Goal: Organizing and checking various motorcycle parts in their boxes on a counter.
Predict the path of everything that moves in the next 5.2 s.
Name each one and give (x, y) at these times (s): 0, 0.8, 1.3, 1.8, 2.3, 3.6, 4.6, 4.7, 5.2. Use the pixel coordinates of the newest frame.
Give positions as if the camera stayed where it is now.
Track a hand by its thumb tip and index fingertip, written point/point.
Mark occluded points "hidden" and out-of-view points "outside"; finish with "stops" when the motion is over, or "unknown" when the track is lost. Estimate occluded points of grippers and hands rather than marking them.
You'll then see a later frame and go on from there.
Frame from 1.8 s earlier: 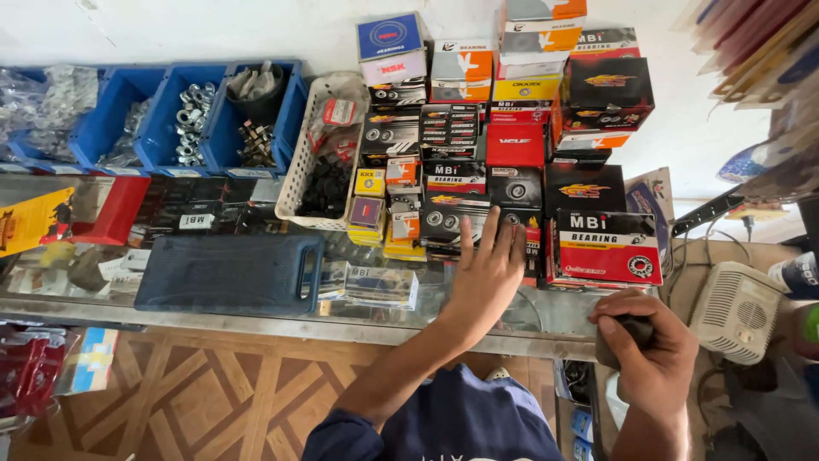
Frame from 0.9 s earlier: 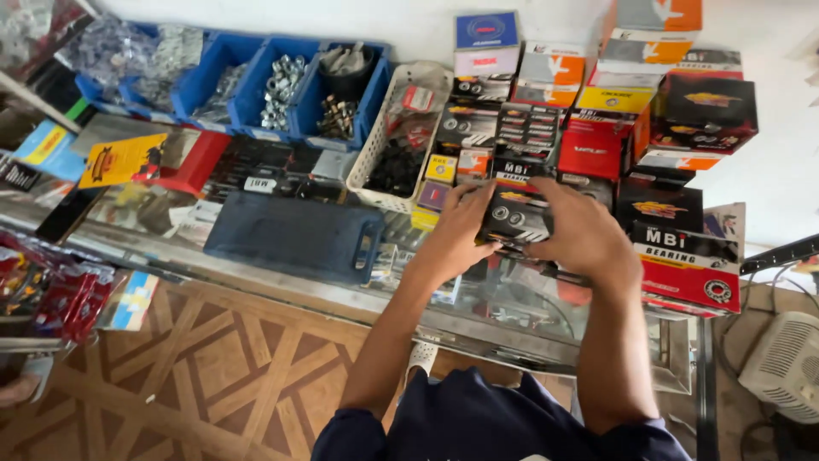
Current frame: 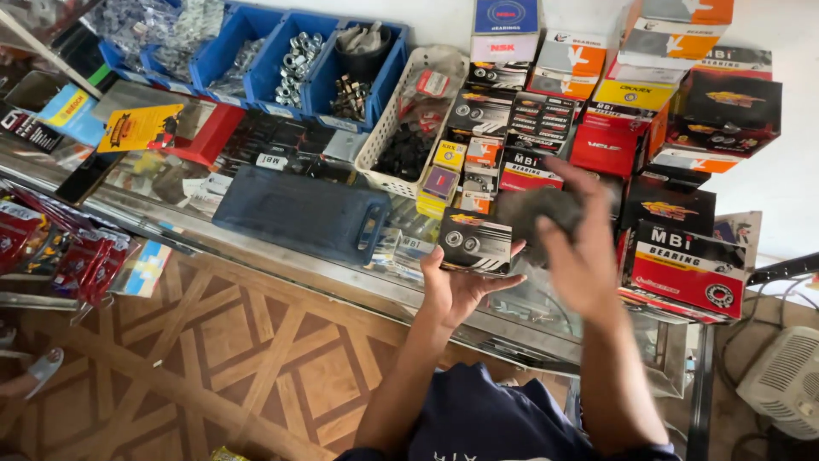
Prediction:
black bearing box with flame logo: (476, 243) (428, 266) (373, 250) (385, 233) (383, 252) (409, 282) (400, 272) (407, 273) (433, 283)
dark grey wiping cloth: (537, 215) (428, 244) (354, 218) (324, 232) (399, 261) (436, 274) (428, 278) (435, 278) (442, 278)
left hand: (436, 244)/(475, 224) (413, 271)/(453, 249) (344, 247)/(385, 241) (332, 239)/(360, 232) (346, 246)/(390, 236) (363, 257)/(417, 249) (354, 255)/(404, 242) (362, 255)/(409, 240) (387, 255)/(439, 256)
right hand: (533, 231)/(546, 173) (445, 338)/(422, 261) (357, 316)/(354, 234) (327, 326)/(320, 251) (407, 312)/(388, 274) (428, 267)/(404, 250) (412, 314)/(391, 242) (416, 316)/(396, 239) (427, 326)/(412, 239)

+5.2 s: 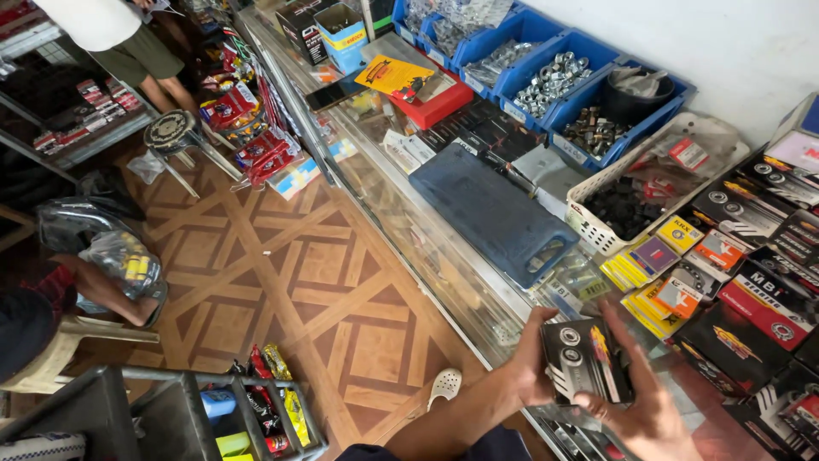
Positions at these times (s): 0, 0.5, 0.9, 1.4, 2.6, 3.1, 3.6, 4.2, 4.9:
black bearing box with flame logo: (581, 361) (577, 354) (570, 341) (574, 354) (579, 330) (577, 330) (591, 327) (608, 351) (612, 338)
dark grey wiping cloth: (621, 371) (623, 379) (616, 382) (627, 393) (629, 367) (635, 362) (602, 394) (662, 364) (637, 410)
left hand: (550, 306)/(600, 340) (550, 301)/(597, 335) (538, 291)/(593, 319) (547, 297)/(596, 332) (537, 302)/(575, 305) (537, 303)/(574, 305) (549, 311)/(600, 304) (587, 406)/(597, 284) (612, 404)/(578, 286)
right hand: (573, 405)/(606, 313) (575, 419)/(616, 329) (578, 404)/(609, 334) (581, 414)/(617, 344) (559, 433)/(620, 371) (568, 428)/(626, 363) (574, 408)/(633, 369) (639, 400)/(679, 341) (618, 398)/(658, 367)

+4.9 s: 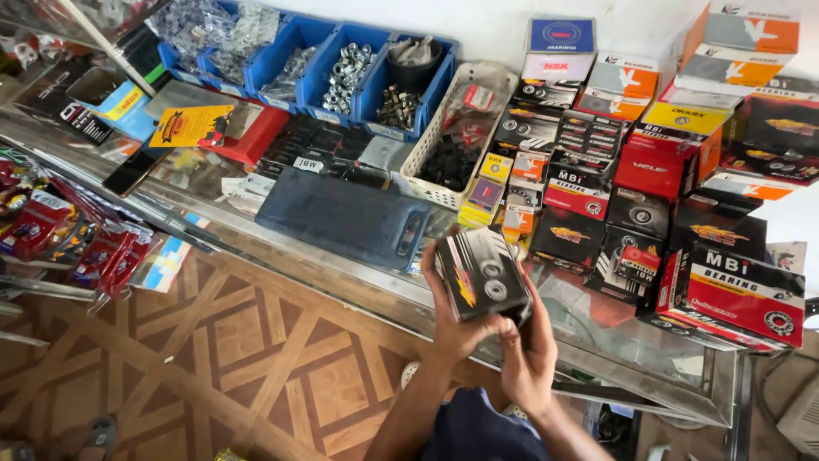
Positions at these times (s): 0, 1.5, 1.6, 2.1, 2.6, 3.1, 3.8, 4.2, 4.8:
black bearing box with flame logo: (481, 273) (544, 287) (531, 293) (502, 277) (530, 299) (546, 296) (523, 305) (518, 298) (472, 281)
dark grey wiping cloth: (525, 320) (591, 307) (582, 295) (544, 260) (567, 269) (595, 272) (564, 278) (534, 256) (517, 273)
left hand: (502, 329)/(437, 243) (475, 316)/(486, 279) (472, 296)/(486, 285) (454, 279)/(494, 262) (529, 358)/(518, 248) (553, 352)/(515, 253) (546, 351)/(503, 273) (529, 347)/(483, 272) (488, 315)/(436, 258)
right hand: (508, 319)/(524, 276) (565, 304)/(577, 271) (565, 304)/(570, 270) (529, 343)/(543, 285) (577, 320)/(586, 280) (562, 339)/(596, 295) (578, 359)/(558, 323) (569, 328)/(561, 267) (497, 322)/(491, 315)

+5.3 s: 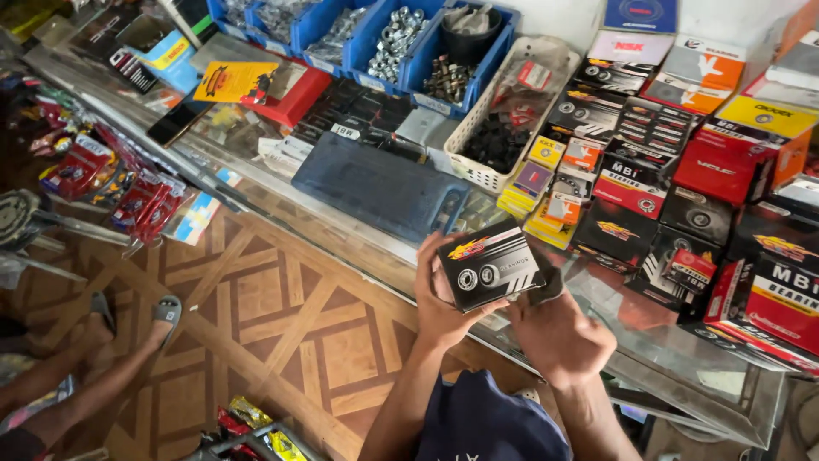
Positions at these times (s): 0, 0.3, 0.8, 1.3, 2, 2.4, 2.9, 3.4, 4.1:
black bearing box with flame logo: (491, 266) (496, 273) (461, 262) (466, 260) (462, 259) (493, 268) (553, 293) (650, 236) (627, 220)
dark grey wiping cloth: (546, 279) (539, 275) (528, 269) (519, 264) (500, 297) (554, 322) (637, 361) hidden hidden
left hand: (506, 304)/(450, 238) (511, 310)/(459, 248) (479, 300)/(421, 242) (486, 292)/(434, 235) (481, 288)/(434, 235) (503, 301)/(475, 240) (548, 331)/(544, 261) (635, 286)/(652, 201) (610, 254)/(628, 181)
right hand: (572, 320)/(530, 255) (556, 287)/(497, 260) (547, 273)/(479, 247) (506, 264)/(465, 271) (527, 280)/(505, 278) (640, 343)/(641, 343) (593, 373)/(611, 338) (646, 292)/(663, 204) (630, 265)/(647, 196)

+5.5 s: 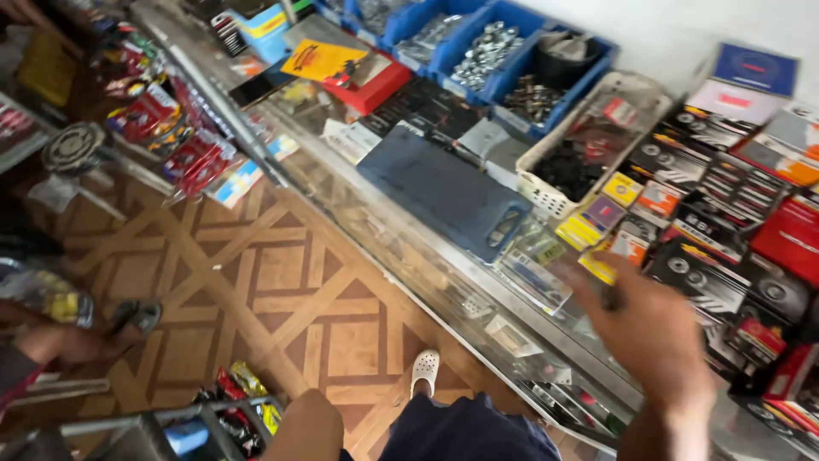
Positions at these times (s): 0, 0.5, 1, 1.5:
dark grey wiping cloth: (610, 297) (631, 286) (621, 298) (590, 297)
right hand: (564, 281)/(594, 261) (592, 277)/(621, 254) (584, 287)/(611, 281) (561, 291)/(577, 272)

